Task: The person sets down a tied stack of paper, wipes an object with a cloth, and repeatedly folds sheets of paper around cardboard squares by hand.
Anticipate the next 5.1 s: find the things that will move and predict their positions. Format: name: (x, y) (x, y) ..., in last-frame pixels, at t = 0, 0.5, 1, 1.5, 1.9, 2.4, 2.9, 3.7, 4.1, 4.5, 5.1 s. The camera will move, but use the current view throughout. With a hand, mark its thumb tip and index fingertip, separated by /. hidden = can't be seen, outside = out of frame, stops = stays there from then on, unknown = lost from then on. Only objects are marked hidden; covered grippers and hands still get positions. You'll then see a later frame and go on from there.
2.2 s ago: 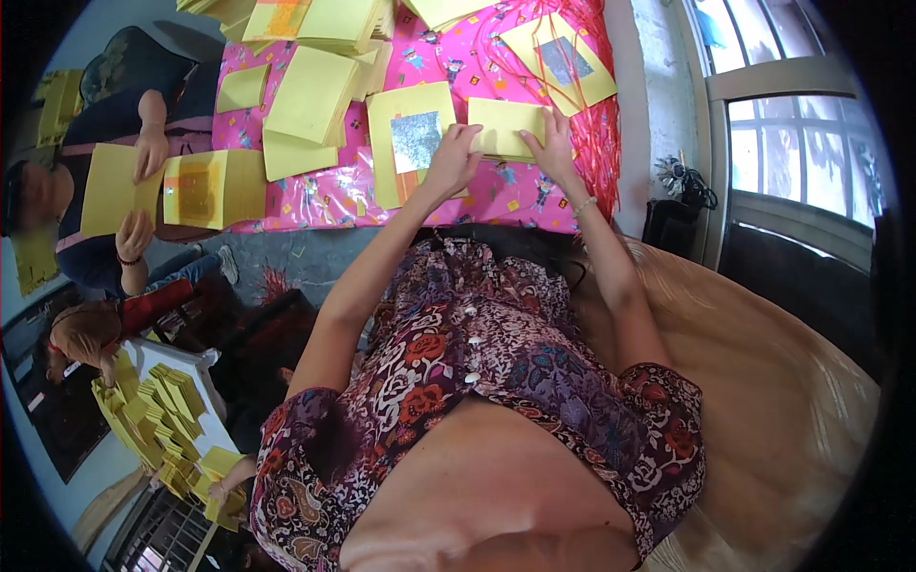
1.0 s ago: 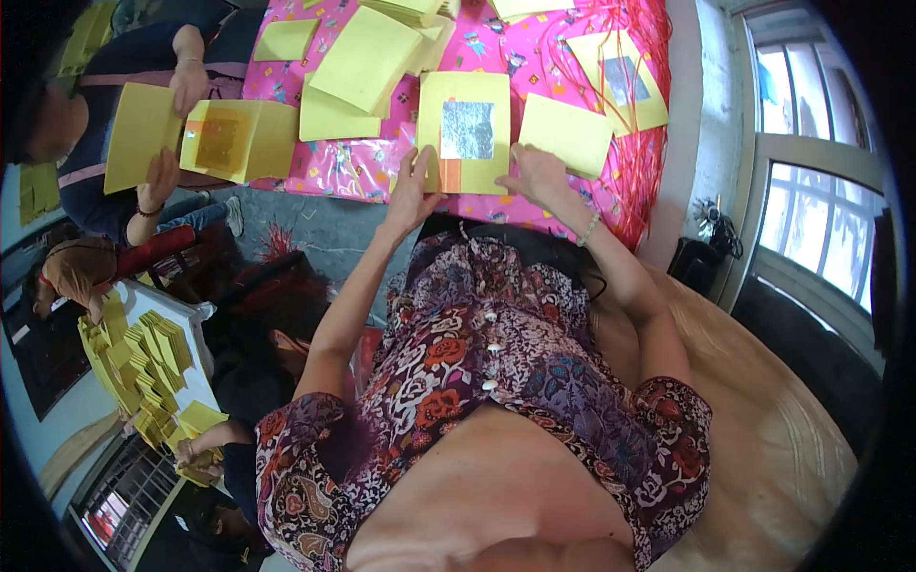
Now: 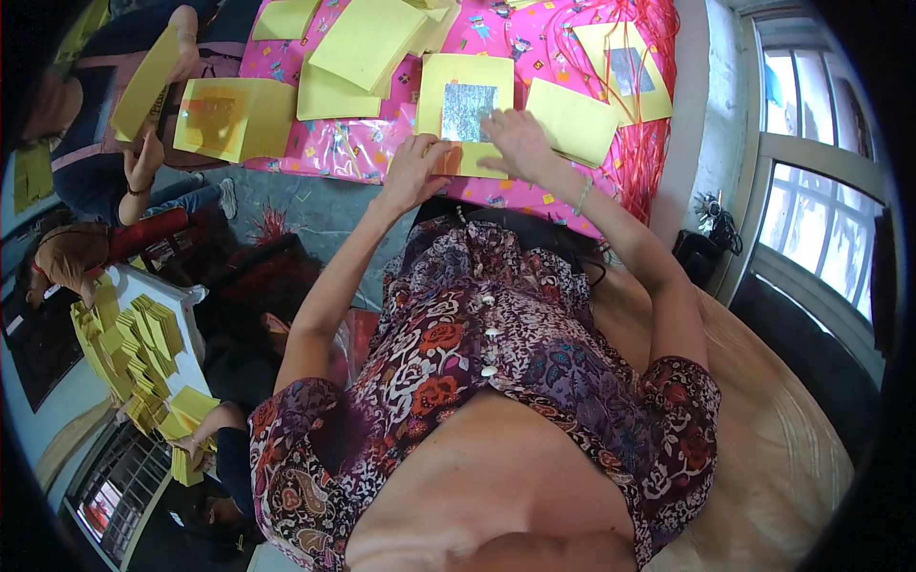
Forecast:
yellow joss paper sheet with silver foil square: (465, 113) (467, 113) (465, 113) (464, 113) (462, 112) (461, 105) (464, 81) (471, 90) stops
left hand: (443, 180)/(449, 144) (445, 168)/(448, 159) (447, 163)/(444, 159) (445, 164)/(441, 159) (446, 167)/(441, 151) (427, 160)/(434, 123) (433, 99)/(426, 90) (442, 109)/(425, 99) (443, 114)/(424, 103) (442, 112)/(422, 100) (441, 109)/(420, 94)
right hand: (483, 156)/(486, 121) (488, 167)/(497, 155) (485, 176)/(491, 152) (486, 168)/(492, 149) (489, 161)/(489, 143) (498, 137)/(498, 127) (500, 108)/(503, 97) (507, 109)/(524, 114) stops

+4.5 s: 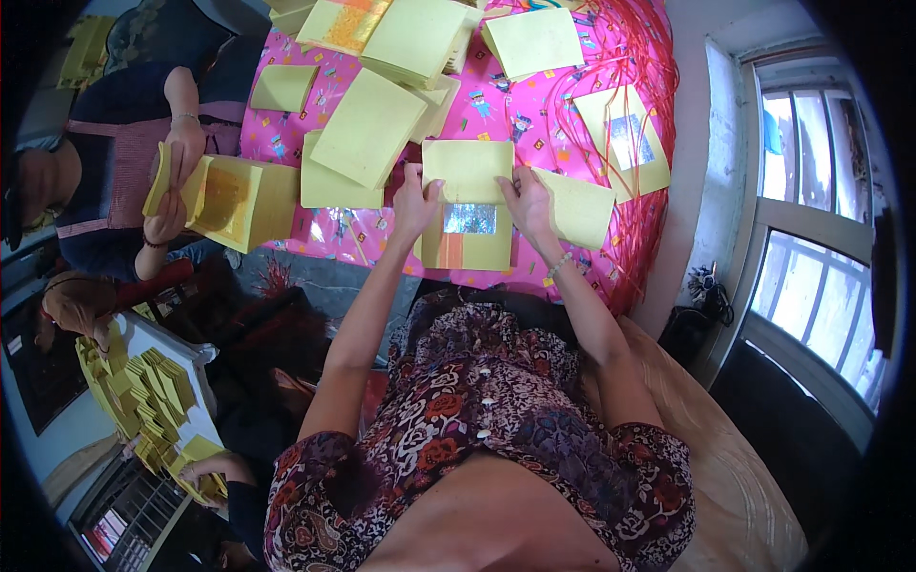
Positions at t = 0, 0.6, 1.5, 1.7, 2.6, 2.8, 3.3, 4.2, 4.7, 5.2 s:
yellow joss paper sheet with silver foil square: (468, 172) (468, 168) (463, 150) (464, 150) (466, 154) (467, 154) (468, 155) (464, 158) (463, 154) (466, 148)
left hand: (439, 180)/(421, 168) (439, 177)/(418, 163) (440, 163)/(438, 155) (454, 168)/(439, 155) (466, 181)/(443, 161) (466, 186)/(444, 163) (451, 186)/(435, 165) (433, 184)/(433, 170) (433, 179)/(432, 160) (428, 167)/(408, 161)
right hand: (501, 180)/(515, 183) (499, 177)/(514, 181) (491, 157)/(507, 162) (491, 155)/(507, 160) (476, 185)/(488, 180) (479, 186)/(488, 180) (481, 184)/(492, 178) (472, 190)/(488, 176) (472, 182)/(487, 170) (470, 179)/(479, 160)

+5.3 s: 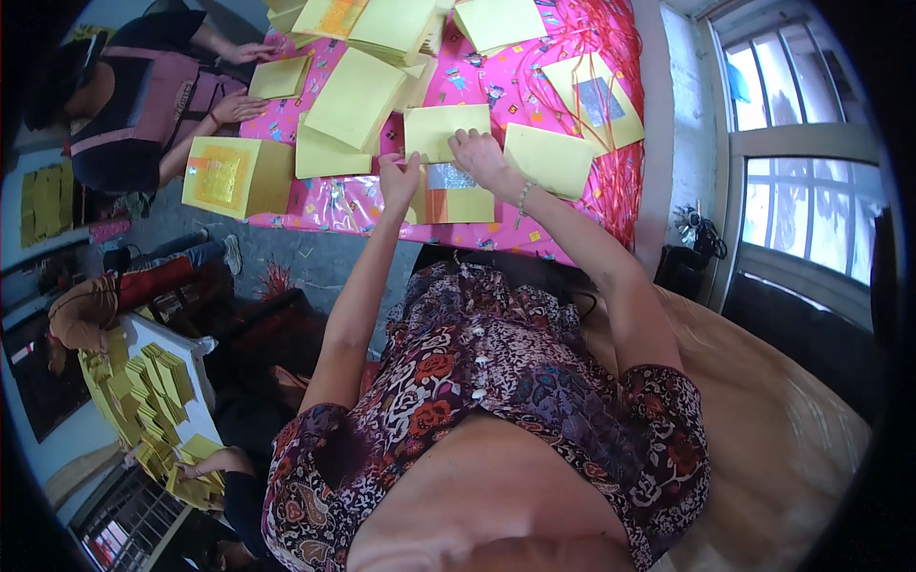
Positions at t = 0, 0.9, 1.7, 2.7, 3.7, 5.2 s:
yellow joss paper sheet with silver foil square: (447, 132) (521, 142) (530, 156) (533, 159) (547, 159) (547, 159)
left hand: (416, 153)/(396, 152) (481, 152)/(467, 130) (501, 166)/(487, 149) (499, 168)/(492, 144) (446, 231)/(450, 193) (446, 227)/(450, 197)
right hand: (457, 161)/(463, 145) (550, 148)/(559, 140) (551, 167)/(568, 164) (556, 165)/(571, 162) (465, 117)/(467, 93) (476, 126)/(476, 101)

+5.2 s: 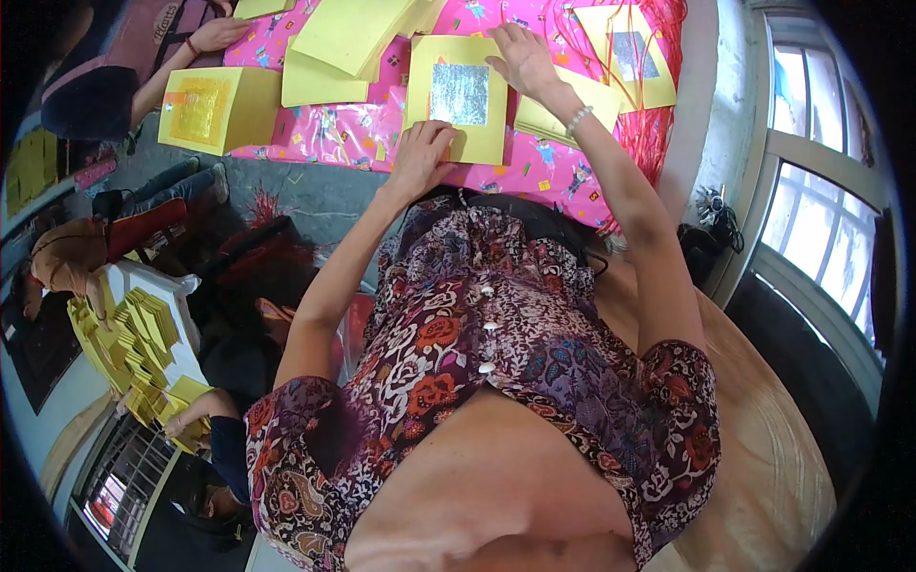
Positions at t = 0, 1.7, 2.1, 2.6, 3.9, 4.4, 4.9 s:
yellow joss paper sheet with silver foil square: (458, 97) (453, 96) (452, 80) (451, 62) (452, 57) (454, 59) (462, 46)
left hand: (449, 165)/(456, 133) (436, 155)/(439, 146) (422, 111)/(417, 87) (424, 80)/(406, 81) (443, 75)/(438, 62) (460, 83)/(451, 57) (455, 85)/(448, 57)
right hand: (490, 60)/(493, 33) (479, 146)/(485, 142) (490, 99)/(492, 92) (481, 49)/(483, 40) (479, 42)/(479, 31) (482, 46)/(482, 35) (472, 100)/(476, 69)

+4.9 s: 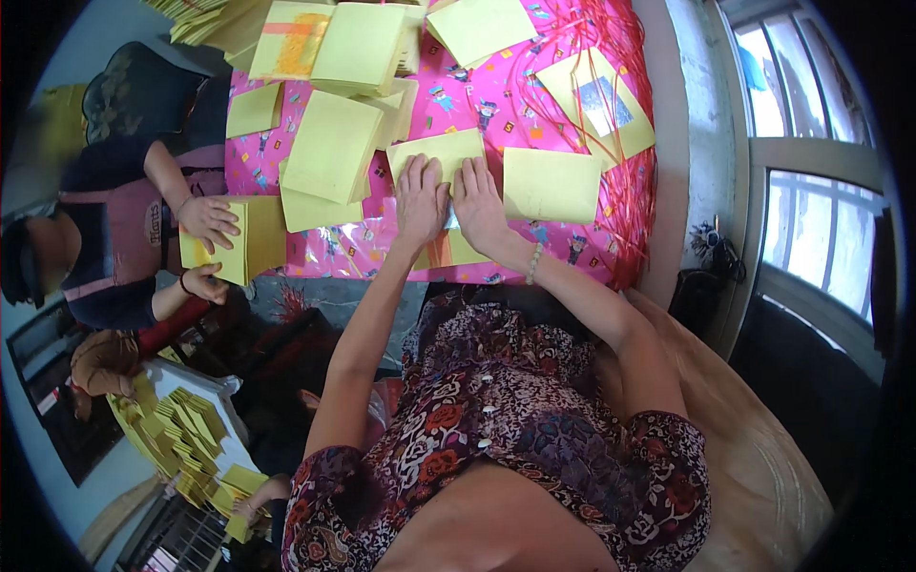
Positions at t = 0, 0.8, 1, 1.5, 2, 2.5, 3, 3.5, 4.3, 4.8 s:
yellow joss paper sheet with silver foil square: (438, 157) (440, 159) (445, 157) (447, 158) (433, 165) (441, 165) (446, 164) (450, 161) (470, 174) (518, 185)
left hand: (445, 186)/(434, 161) (447, 185)/(427, 156) (452, 184)/(427, 152) (451, 184)/(426, 154) (439, 186)/(413, 152) (441, 189)/(419, 157) (445, 190)/(425, 159) (432, 185)/(405, 183) (434, 205)/(429, 190) (484, 207)/(477, 190)
right hand: (463, 198)/(461, 168) (469, 196)/(472, 170) (477, 192)/(483, 168) (467, 201)/(470, 177) (435, 246)/(449, 189) (443, 244)/(458, 186) (450, 227)/(461, 183) (465, 191)/(467, 183) (505, 178)/(511, 159) (558, 192)/(558, 187)

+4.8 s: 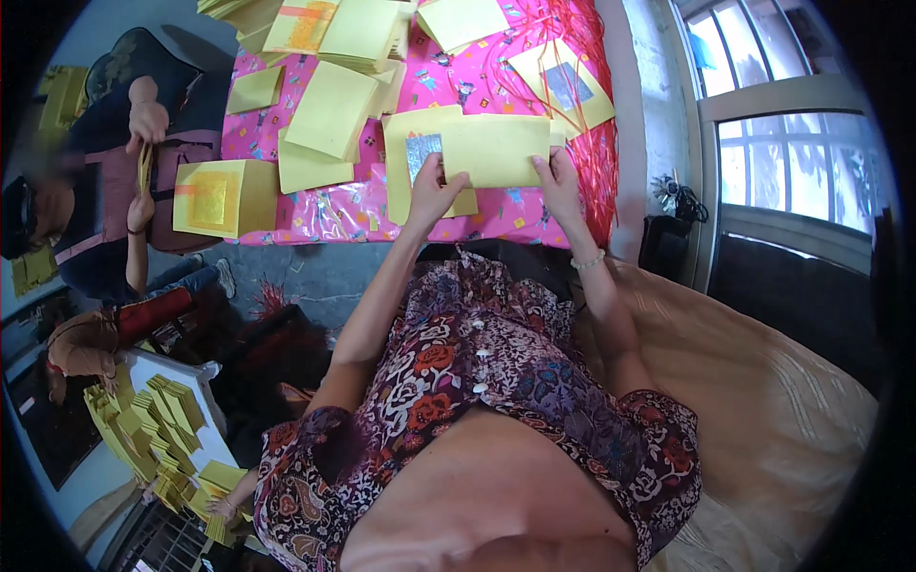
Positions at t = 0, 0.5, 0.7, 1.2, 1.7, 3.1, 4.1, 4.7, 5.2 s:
yellow joss paper sheet with silver foil square: (495, 150) (514, 151) (515, 151) (514, 153) (518, 148) (529, 149) stops
yellow joss paper sheet with silver foil square: (415, 160) (415, 160) (415, 160) (415, 160) (415, 160) (434, 165) (434, 164) (433, 165) (427, 145)
left hand: (463, 172)/(456, 156) (487, 163)/(473, 154) (490, 165)/(474, 150) (489, 167)/(472, 146) (489, 161)/(475, 146) (429, 214)/(427, 210) (430, 209)/(425, 208) (423, 221)/(423, 193) (405, 167)/(396, 152)
right hand: (535, 156)/(535, 152) (539, 157)/(550, 157) (540, 158)/(553, 158) (539, 160)/(557, 156) (550, 152)/(565, 153) (460, 211)/(467, 202) (456, 207)/(468, 200) (456, 200)/(465, 192) (451, 153)/(454, 139)

